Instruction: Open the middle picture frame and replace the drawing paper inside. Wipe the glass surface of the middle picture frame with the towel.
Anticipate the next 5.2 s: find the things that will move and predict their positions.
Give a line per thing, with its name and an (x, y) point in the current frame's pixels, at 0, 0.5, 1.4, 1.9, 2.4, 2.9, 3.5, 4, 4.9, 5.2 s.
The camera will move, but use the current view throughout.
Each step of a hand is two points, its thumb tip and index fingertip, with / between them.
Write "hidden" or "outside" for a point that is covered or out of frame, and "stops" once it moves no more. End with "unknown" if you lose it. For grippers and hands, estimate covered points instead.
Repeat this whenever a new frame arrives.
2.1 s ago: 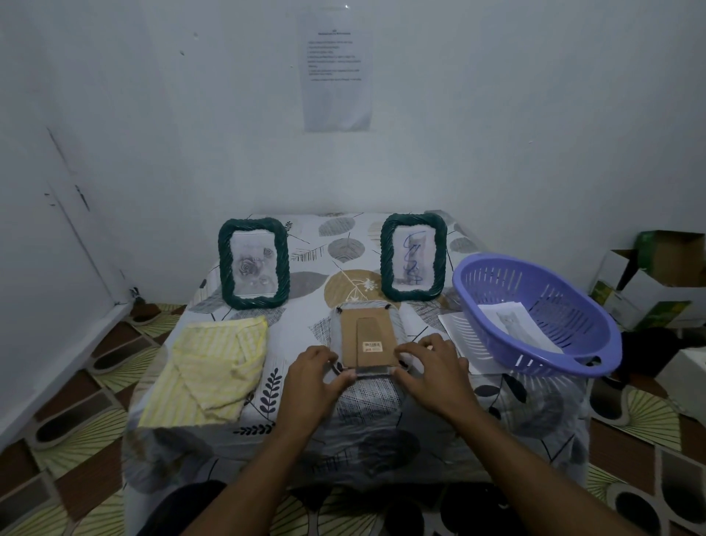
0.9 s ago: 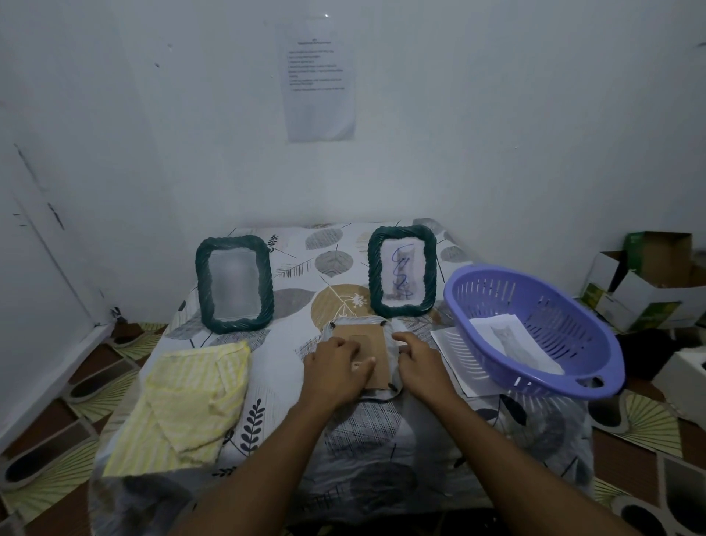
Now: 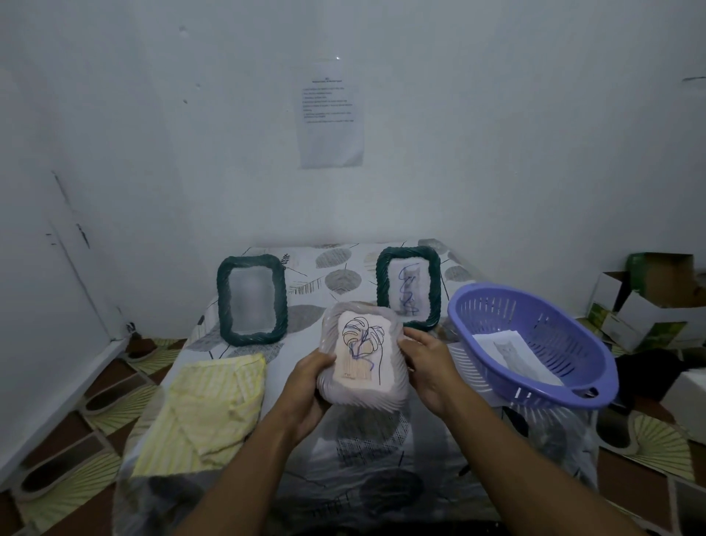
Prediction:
gray woven picture frame: (363, 355) (351, 367) (360, 370) (357, 363) (366, 346) (364, 356) (366, 356) (367, 361) (383, 358) (373, 370)
yellow striped towel: (205, 412) (199, 407) (256, 396) (273, 387) (276, 388) (271, 394) (273, 392) (284, 386) (283, 397) (283, 402)
left hand: (337, 359)/(354, 348) (276, 393)/(247, 389) (352, 370)/(349, 332) (365, 387)/(374, 350) (360, 382)/(362, 344) (348, 367)/(344, 329) (351, 368)/(347, 339) (384, 377)/(382, 335) (354, 402)/(358, 370) (357, 365)/(351, 335)
right hand: (397, 341)/(395, 330) (384, 349)/(375, 343) (381, 349)/(368, 341) (388, 344)/(369, 336) (403, 333)/(387, 325) (400, 337)/(383, 329) (401, 337)/(384, 328) (396, 341)/(379, 333) (419, 340)/(402, 332) (403, 347)/(385, 340)

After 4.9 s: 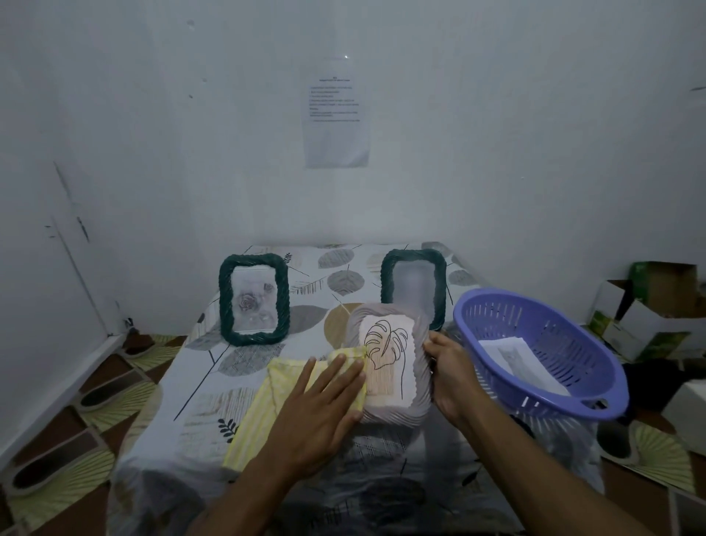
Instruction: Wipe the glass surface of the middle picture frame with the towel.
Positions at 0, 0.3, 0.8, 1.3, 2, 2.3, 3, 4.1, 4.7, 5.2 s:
gray woven picture frame: (387, 362) (375, 374) (389, 362) (358, 365) (323, 349) (332, 320) (337, 286) stops
yellow striped towel: (285, 400) (284, 404) (288, 407) (248, 406) (208, 401) stops
left hand: (357, 408)/(361, 374) (362, 369)/(355, 338) (338, 419)/(335, 387) (288, 404)/(285, 368) (296, 329)/(311, 342) (311, 318)/(319, 314) (311, 285)/(323, 285) (313, 281)/(319, 284) (336, 364)/(324, 330) (339, 374)/(331, 348)
right hand: (425, 345)/(407, 336) (408, 352)/(390, 345) (429, 343)/(413, 335) (404, 342)/(388, 333) (379, 328)/(364, 322) (383, 313)/(367, 307) (373, 369)/(373, 357) (370, 367)/(372, 352) (371, 368)/(372, 353) (375, 361)/(371, 356)

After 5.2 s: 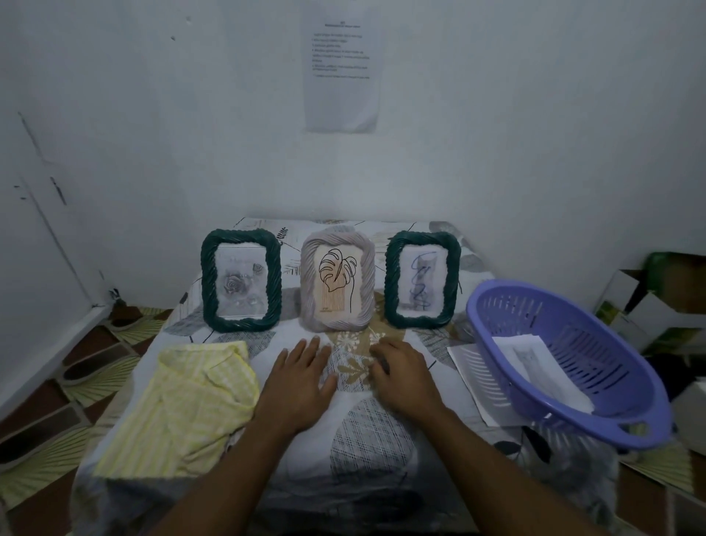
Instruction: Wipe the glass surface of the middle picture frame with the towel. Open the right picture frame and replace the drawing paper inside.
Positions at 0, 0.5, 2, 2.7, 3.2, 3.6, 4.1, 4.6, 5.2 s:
green woven picture frame: (421, 280) (421, 280) (365, 346) (363, 351) (352, 376) (357, 399) (362, 403) (369, 387) (366, 358)
brown cardboard frame backing: hidden hidden hidden (360, 353) (352, 379) (357, 401) (362, 405) (370, 386) (367, 358)
paper with purple scribble drawing: (421, 281) (421, 281) (366, 345) hidden hidden hidden hidden hidden hidden
left hand: (335, 373)/(327, 340) (334, 371)/(328, 338) (333, 334)/(334, 333) (349, 323)/(344, 307) (324, 328)/(310, 310) (320, 331)/(311, 342) (317, 341)/(316, 351) (319, 365)/(331, 360) (346, 384)/(332, 331)
right hand: (375, 358)/(371, 351) (449, 239)/(454, 224) (386, 300)/(397, 286) (386, 299)/(391, 295) (396, 323)/(390, 312) (385, 336)/(396, 339) (400, 342)/(396, 340) (410, 328)/(407, 325) (398, 376)/(408, 342)

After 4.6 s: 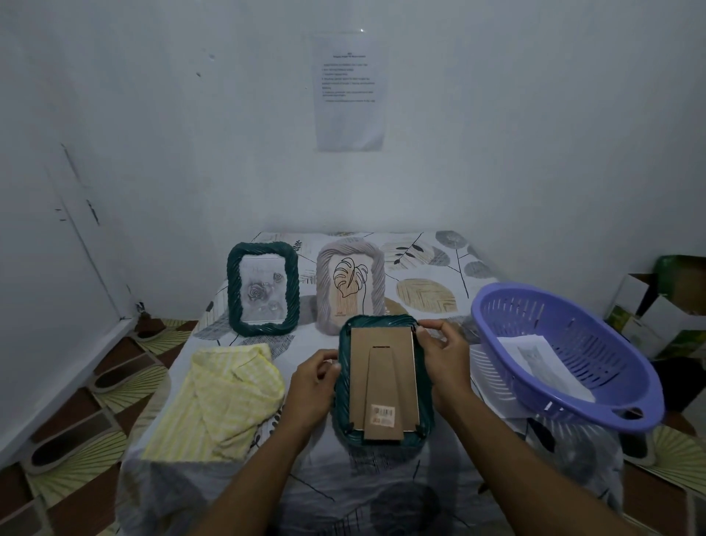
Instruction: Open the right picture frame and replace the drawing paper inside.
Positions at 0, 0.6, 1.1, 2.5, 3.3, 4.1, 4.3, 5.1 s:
green woven picture frame: (382, 381) (380, 357) (379, 359) (416, 389) (419, 389) stops
brown cardboard frame backing: (383, 380) (379, 354) (378, 354) (410, 384) (412, 383) stops
left hand: (336, 362)/(346, 357) (361, 378)/(347, 331) (347, 385)/(340, 331) (389, 397)/(378, 372) (390, 386)/(374, 355) (433, 377)/(397, 348) (426, 369)/(400, 348) (396, 361)/(389, 345)
right hand: (418, 327)/(415, 323) (408, 371)/(417, 341) (407, 393)/(415, 346) (450, 385)/(441, 383) (454, 391)/(445, 366) (455, 378)/(436, 366) (453, 378)/(437, 366) (453, 380)/(431, 371)

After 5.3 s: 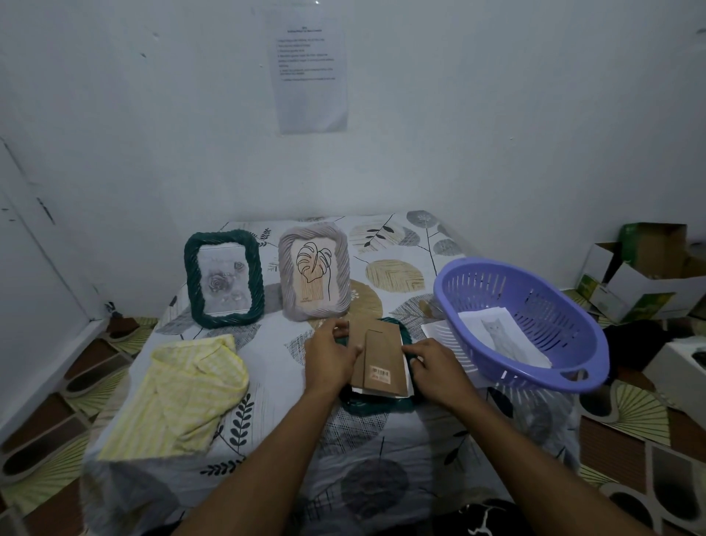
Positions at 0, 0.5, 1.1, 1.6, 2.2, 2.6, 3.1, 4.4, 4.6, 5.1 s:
brown cardboard frame backing: (377, 357) (378, 357) (353, 352) (301, 364) (297, 371) (279, 368) (269, 374) stops
paper with purple scribble drawing: hidden hidden (364, 366) (364, 366) (364, 366) (364, 366) (357, 368) (440, 337) (451, 342) (464, 348)
left hand: (363, 345)/(352, 326) (359, 342)/(349, 331) (328, 344)/(327, 337) (276, 358)/(274, 353) (304, 375)/(298, 354) (303, 364)/(295, 354) (353, 366)/(342, 350) (411, 332)/(412, 326) (421, 339)/(425, 334) (440, 344)/(442, 339)
right hand: (415, 356)/(397, 348) (414, 355)/(401, 345) (403, 359)/(395, 344) (394, 365)/(392, 349) (391, 363)/(389, 349) (385, 364)/(384, 348) (385, 365)/(388, 345) (455, 322)/(456, 306) (465, 312)/(468, 301) (456, 315)/(461, 297)

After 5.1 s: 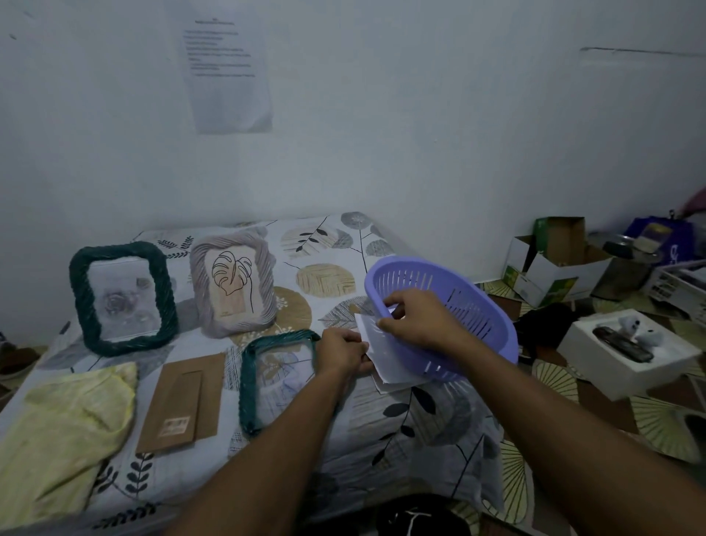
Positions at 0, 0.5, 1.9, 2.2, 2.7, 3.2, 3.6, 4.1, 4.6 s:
paper with leaf drawing: hidden hidden (418, 336) (435, 329) (311, 314) (283, 381) (286, 379) (282, 383) (276, 387)
left hand: (365, 349)/(367, 343) (344, 331)/(355, 346) (375, 311)/(366, 294) (370, 305)/(366, 292) (281, 313)/(279, 302) (260, 368)/(260, 357) (266, 381)/(265, 364) (260, 386)/(260, 368) (250, 387)/(255, 369)
right hand: (375, 319)/(381, 300) (364, 329)/(375, 313) (419, 314)/(429, 319) (418, 307)/(421, 310) (329, 289)/(335, 279) (297, 367)/(304, 358) (305, 364)/(307, 352) (300, 370)/(304, 356) (296, 374)/(301, 365)

